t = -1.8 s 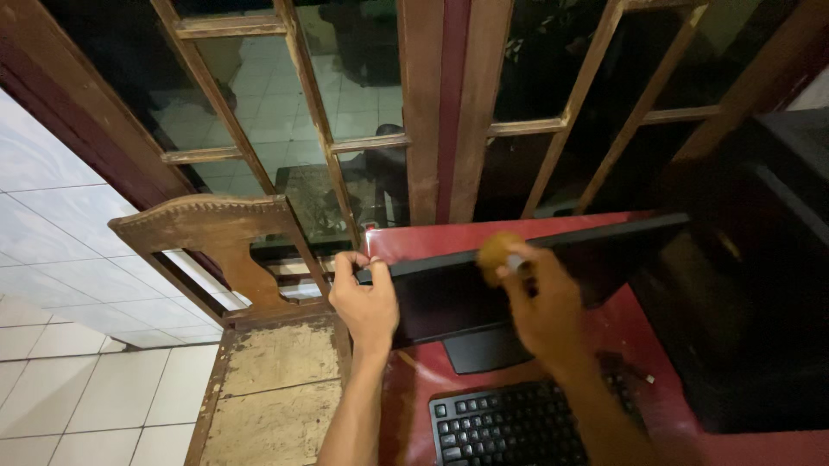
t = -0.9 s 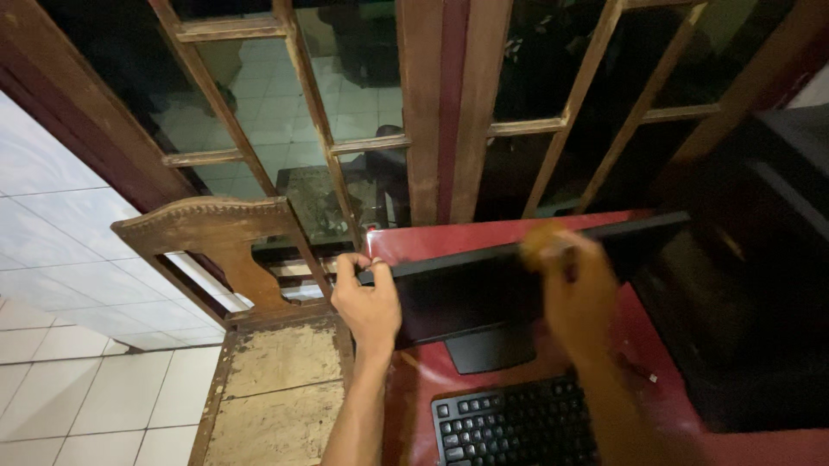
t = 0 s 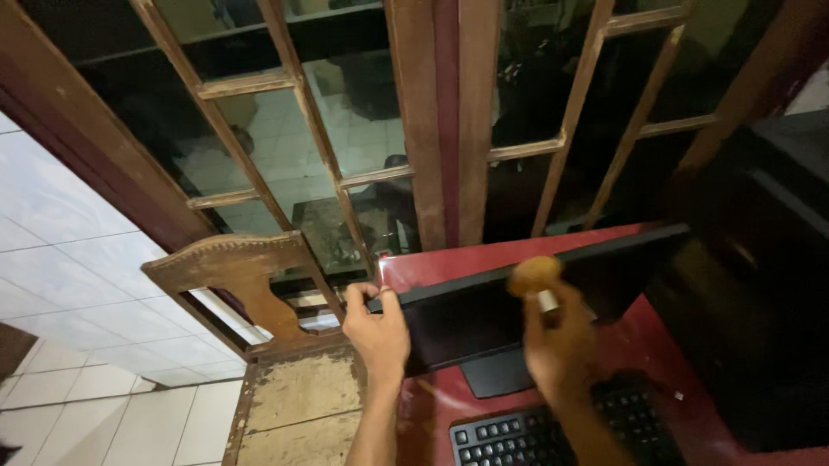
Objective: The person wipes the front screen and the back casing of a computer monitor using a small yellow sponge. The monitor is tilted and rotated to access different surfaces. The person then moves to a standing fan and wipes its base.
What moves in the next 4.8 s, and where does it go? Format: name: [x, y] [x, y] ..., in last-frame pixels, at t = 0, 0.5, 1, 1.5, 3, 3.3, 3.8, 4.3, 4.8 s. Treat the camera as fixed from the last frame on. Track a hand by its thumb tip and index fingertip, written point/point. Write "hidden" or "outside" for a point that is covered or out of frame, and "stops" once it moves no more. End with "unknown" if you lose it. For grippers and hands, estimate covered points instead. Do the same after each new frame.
small yellow brush with silver handle: [539, 283] [511, 291] [539, 273] [550, 266] [583, 256] [606, 248] [589, 255] [657, 231] [675, 229]
right hand: [531, 295]/[547, 280] [499, 298]/[519, 289] [520, 285]/[541, 274] [540, 271]/[556, 254] [587, 263]/[597, 248] [609, 250]/[611, 243] [597, 263]/[606, 248] [660, 229]/[667, 221] [672, 231]/[691, 221]

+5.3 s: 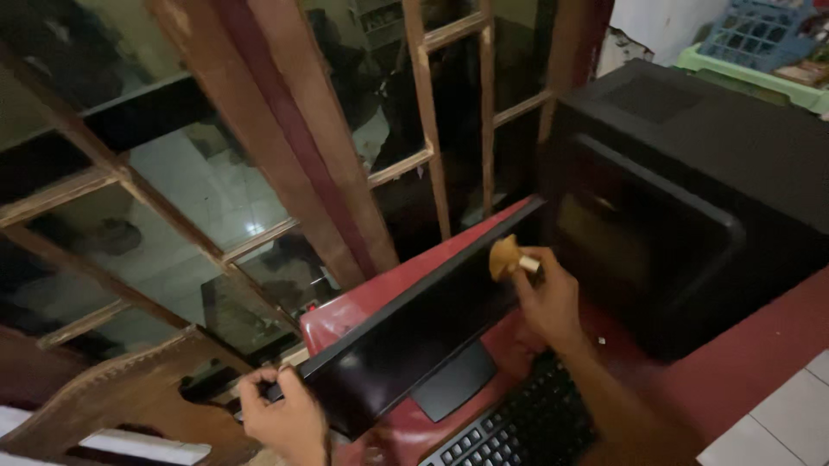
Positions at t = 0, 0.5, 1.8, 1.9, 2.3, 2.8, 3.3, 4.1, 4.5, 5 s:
black computer monitor: [425, 331] [435, 328] [427, 332] [426, 333] [426, 336] [425, 349] [439, 390] [478, 446] [494, 446] [495, 457]
small yellow brush with silver handle: [512, 259] [554, 231] [464, 275] [486, 254] [466, 266] [432, 286] [404, 382] [408, 450] [425, 437] [415, 427]
left hand: [282, 371]/[278, 377] [283, 375]/[279, 379] [284, 378]/[281, 381] [286, 377]/[283, 383] [289, 377]/[285, 379] [294, 399]/[288, 400] outside outside outside outside
right hand: [518, 268]/[525, 256] [553, 237]/[562, 236] [461, 281]/[471, 260] [485, 252]/[495, 238] [468, 260]/[475, 249] [435, 292]/[434, 269] [408, 381]/[394, 367] [406, 451]/[399, 450] [423, 434]/[419, 432] [412, 430]/[405, 419]

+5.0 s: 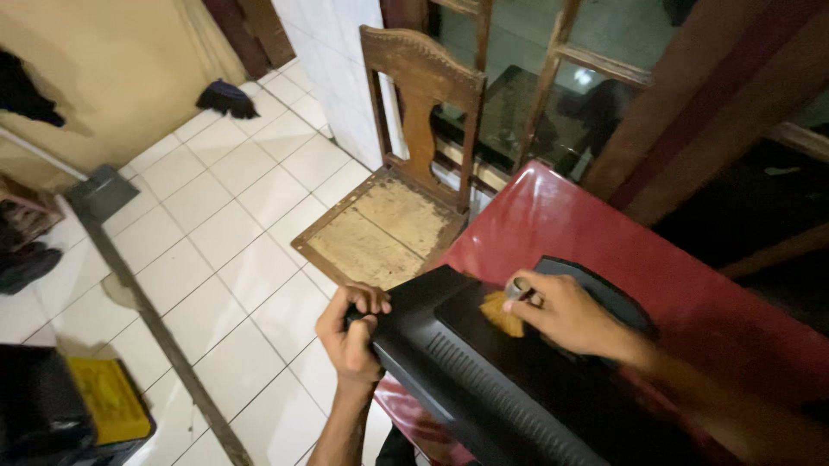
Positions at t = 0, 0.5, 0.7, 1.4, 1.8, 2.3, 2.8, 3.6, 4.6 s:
small yellow brush with silver handle: [505, 307] [478, 293] [462, 330] [439, 278] [436, 272] [434, 281] [425, 299] [467, 381] [462, 373]
right hand: [502, 305]/[507, 295] [482, 294]/[486, 288] [469, 331]/[478, 323] [434, 280]/[435, 271] [428, 271]/[430, 251] [435, 279]/[440, 274] [429, 300]/[433, 290] [458, 385]/[470, 357] [464, 375]/[472, 348]

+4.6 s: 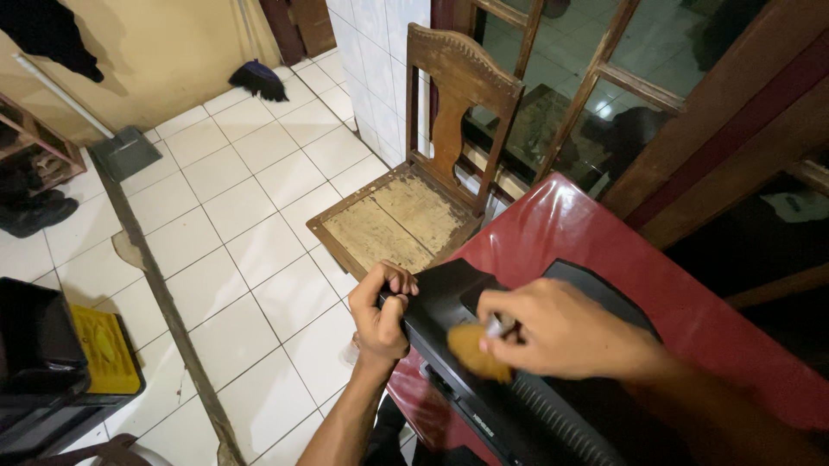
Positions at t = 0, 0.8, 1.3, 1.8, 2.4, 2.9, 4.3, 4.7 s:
small yellow brush with silver handle: [483, 346] [496, 335] [494, 378] [536, 412] [534, 359] [545, 360] [510, 282] [522, 302]
right hand: [485, 347]/[495, 324] [494, 331]/[507, 320] [500, 378]/[505, 366] [544, 424]/[545, 405] [537, 358]/[547, 356] [555, 363]/[562, 354] [507, 275]/[517, 276] [519, 295]/[517, 296]

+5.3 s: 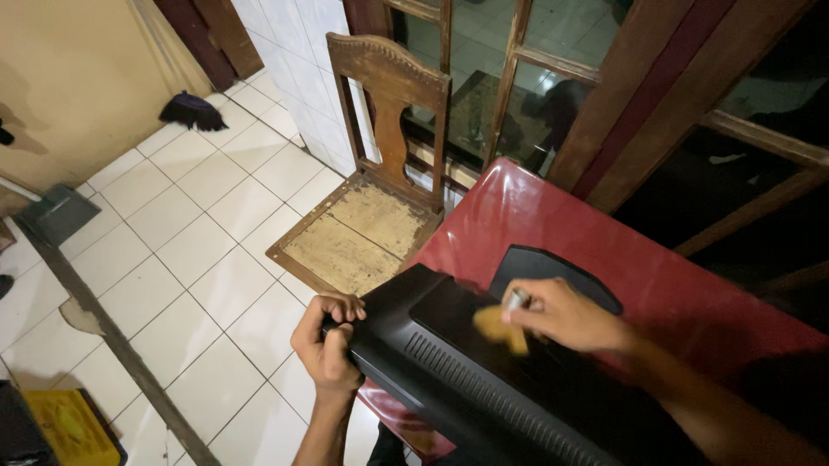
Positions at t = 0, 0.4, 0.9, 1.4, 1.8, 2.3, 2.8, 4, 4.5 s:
small yellow brush with silver handle: [504, 321] [517, 353] [533, 368] [553, 335] [559, 339] [590, 350] [609, 383] [539, 322] [542, 295]
left hand: [344, 330]/[341, 321] [342, 330]/[341, 322] [341, 329]/[338, 320] [337, 328]/[336, 320] [335, 328]/[333, 320] [330, 325]/[329, 318] [326, 322]/[329, 315] [328, 328]/[329, 318] [332, 330]/[331, 324]
right hand: [509, 320]/[515, 319] [519, 348]/[518, 346] [537, 367]/[535, 363] [554, 331]/[561, 331] [558, 339]/[571, 337] [598, 349]/[613, 345] [618, 382]/[622, 371] [541, 324]/[545, 321] [539, 297]/[545, 290]

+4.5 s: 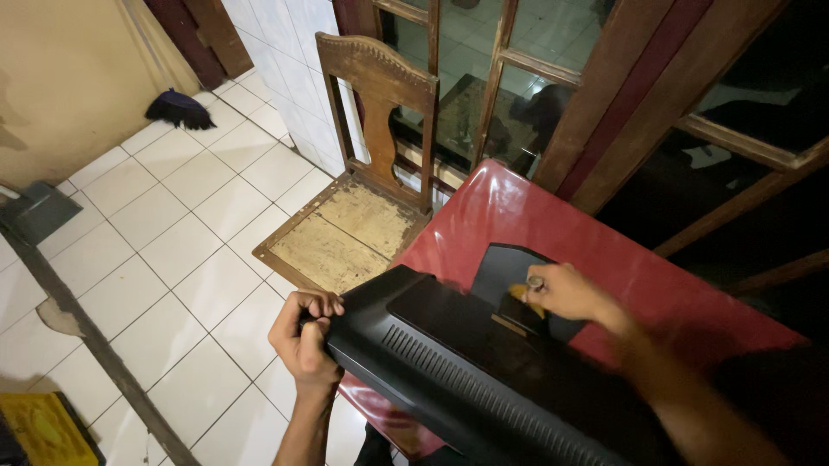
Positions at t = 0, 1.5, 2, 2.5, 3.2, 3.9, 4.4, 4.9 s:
small yellow brush with silver handle: [527, 293] [485, 283] [485, 263] [483, 252] [493, 252] [557, 312] [570, 303] [565, 262]
right hand: [524, 294]/[530, 288] [484, 288]/[482, 280] [480, 261]/[480, 258] [479, 253]/[483, 245] [492, 252]/[497, 245] [571, 316]/[570, 308] [577, 302]/[575, 302] [569, 265]/[574, 262]

